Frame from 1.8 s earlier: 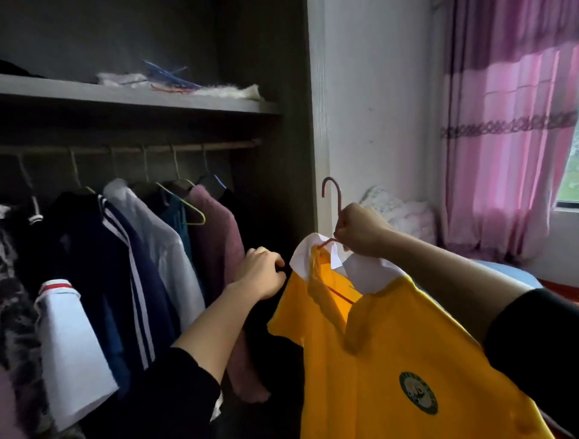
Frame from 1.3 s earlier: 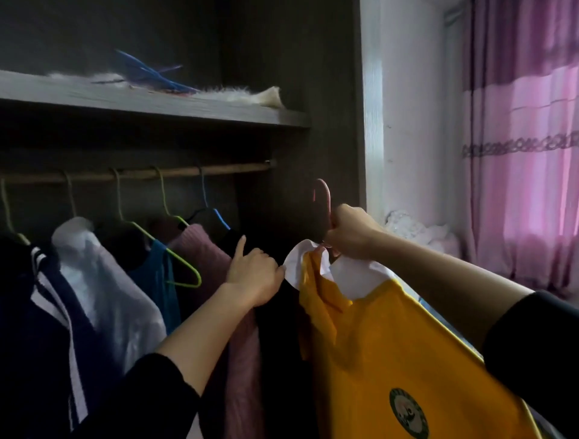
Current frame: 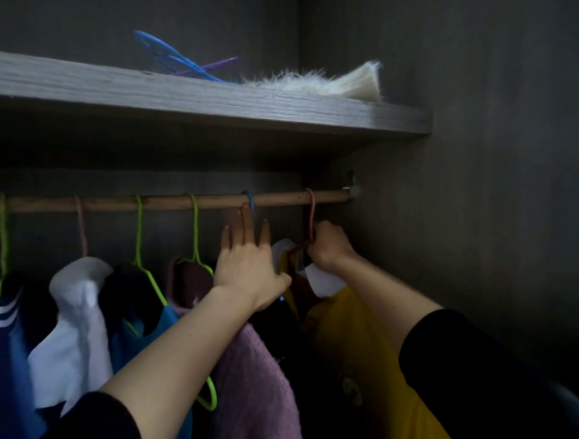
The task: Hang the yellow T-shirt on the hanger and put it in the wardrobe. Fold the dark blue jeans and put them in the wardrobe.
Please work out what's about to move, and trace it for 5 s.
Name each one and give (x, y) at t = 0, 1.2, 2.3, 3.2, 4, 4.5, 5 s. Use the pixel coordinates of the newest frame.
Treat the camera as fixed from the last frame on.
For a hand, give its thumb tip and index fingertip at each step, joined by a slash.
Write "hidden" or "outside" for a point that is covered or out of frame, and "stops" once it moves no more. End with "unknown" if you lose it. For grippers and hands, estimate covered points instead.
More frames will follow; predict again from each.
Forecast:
yellow T-shirt on a pink hanger: (357, 348) outside hidden hidden hidden hidden hidden
left hand: (292, 267)/(265, 212) outside unknown
right hand: (306, 242)/(307, 245) outside unknown

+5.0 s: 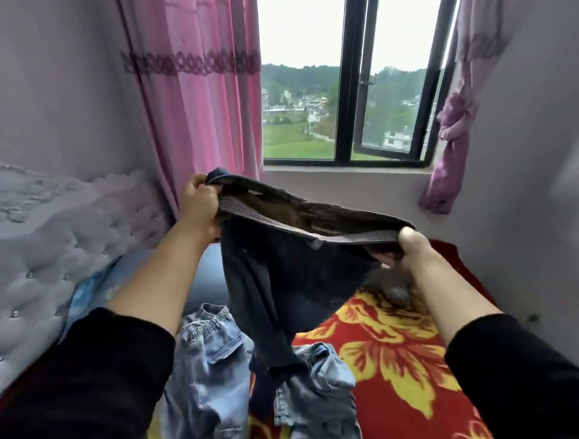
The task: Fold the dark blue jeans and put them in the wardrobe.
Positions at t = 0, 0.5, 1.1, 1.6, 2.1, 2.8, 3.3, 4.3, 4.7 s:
dark blue jeans: (294, 267) (381, 211) (460, 178) (481, 245) (477, 418) outside outside outside (407, 395)
left hand: (220, 189)/(216, 175) (287, 117)/(299, 124) (419, 107)/(440, 113) (423, 207)/(437, 205) outside outside outside (386, 371)/(379, 374) (365, 345)/(369, 344)
right hand: (396, 231)/(389, 230) (562, 91)/(549, 77) outside outside outside outside outside (417, 347)/(418, 347) (412, 320)/(405, 315)

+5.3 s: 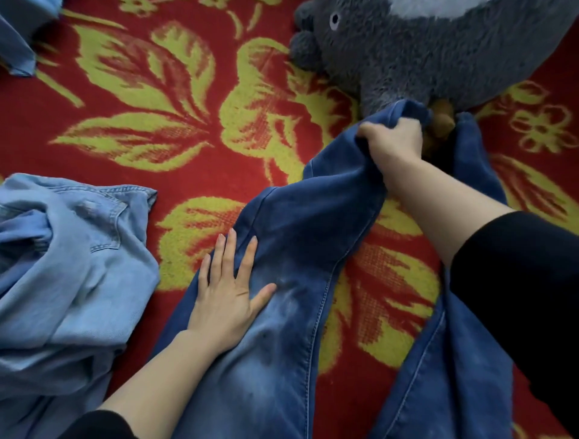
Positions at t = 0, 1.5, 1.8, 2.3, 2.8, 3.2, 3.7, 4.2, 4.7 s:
dark blue jeans: (280, 317) outside outside outside outside outside outside (260, 367) (275, 295)
left hand: (272, 280)/(251, 235) outside outside outside outside outside outside (246, 358)/(227, 299) (254, 351)/(259, 289)
right hand: (359, 122)/(369, 127) (522, 308)/(542, 295) outside (531, 429)/(532, 426) outside/(550, 414) outside/(177, 376) (228, 401)/(238, 360) (412, 292)/(428, 316) (425, 111)/(431, 100)

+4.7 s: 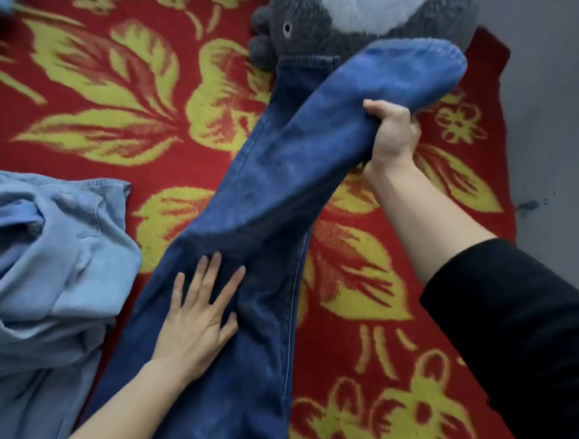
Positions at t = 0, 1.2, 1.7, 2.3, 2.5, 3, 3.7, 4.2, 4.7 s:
dark blue jeans: (249, 262) (249, 244) (258, 279) (214, 376) (203, 398) outside outside outside (249, 386)
left hand: (233, 313)/(235, 262) (236, 262)/(233, 224) (243, 269)/(228, 231) outside outside outside unknown
right hand: (357, 109)/(363, 100) (298, 168)/(302, 181) (290, 233)/(305, 237) (274, 392)/(287, 405) outside outside outside outside (313, 288)/(321, 286)

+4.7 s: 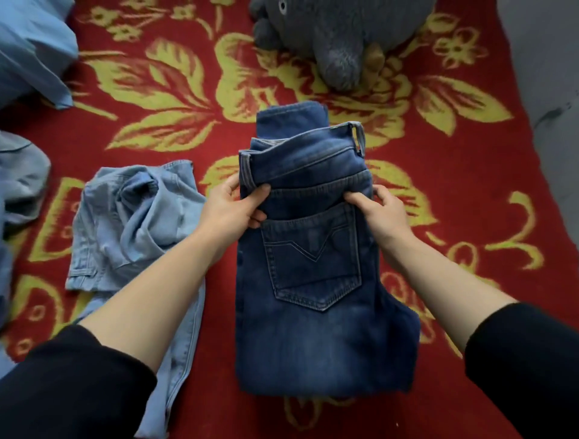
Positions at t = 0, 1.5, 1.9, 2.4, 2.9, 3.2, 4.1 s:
dark blue jeans: (315, 262) (310, 219) (339, 362) (341, 356) (327, 308) (324, 302) outside
left hand: (267, 184)/(264, 176) (280, 314)/(299, 287) outside (291, 358)/(279, 353) (279, 247)/(273, 240) (279, 246)/(288, 220) (298, 409)/(293, 353)
right hand: (346, 191)/(353, 191) (356, 311)/(338, 286) outside (386, 339)/(388, 329) (342, 267)/(340, 231) (328, 258)/(320, 217) (348, 392)/(338, 372)

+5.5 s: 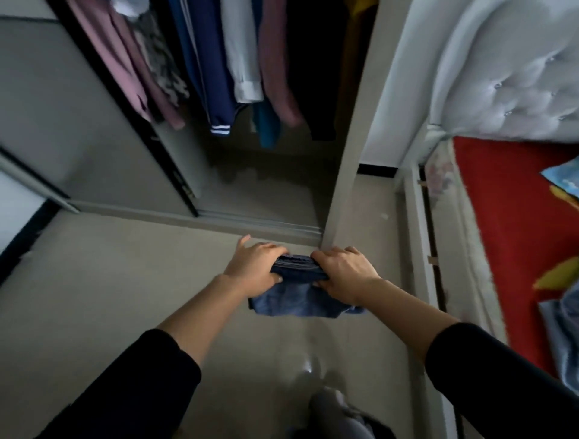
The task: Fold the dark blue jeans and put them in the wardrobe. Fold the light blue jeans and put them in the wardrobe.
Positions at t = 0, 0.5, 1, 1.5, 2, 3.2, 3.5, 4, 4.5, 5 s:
dark blue jeans: (299, 290) (216, 184) (204, 181) (221, 174) (228, 165) (188, 121) (188, 121) hidden hidden hidden
left hand: (281, 272)/(289, 252) (212, 190)/(214, 179) (201, 182)/(205, 173) (213, 189)/(217, 183) (217, 179)/(220, 167) (219, 163)/(223, 162) (237, 148)/(243, 150) (389, 219)/(397, 218) outside outside
right hand: (312, 276)/(314, 260) (236, 187)/(234, 179) (218, 182)/(218, 176) (235, 186)/(233, 181) (242, 179)/(237, 168) (226, 167)/(238, 155) (242, 161)/(264, 149) (384, 240)/(421, 236) outside outside

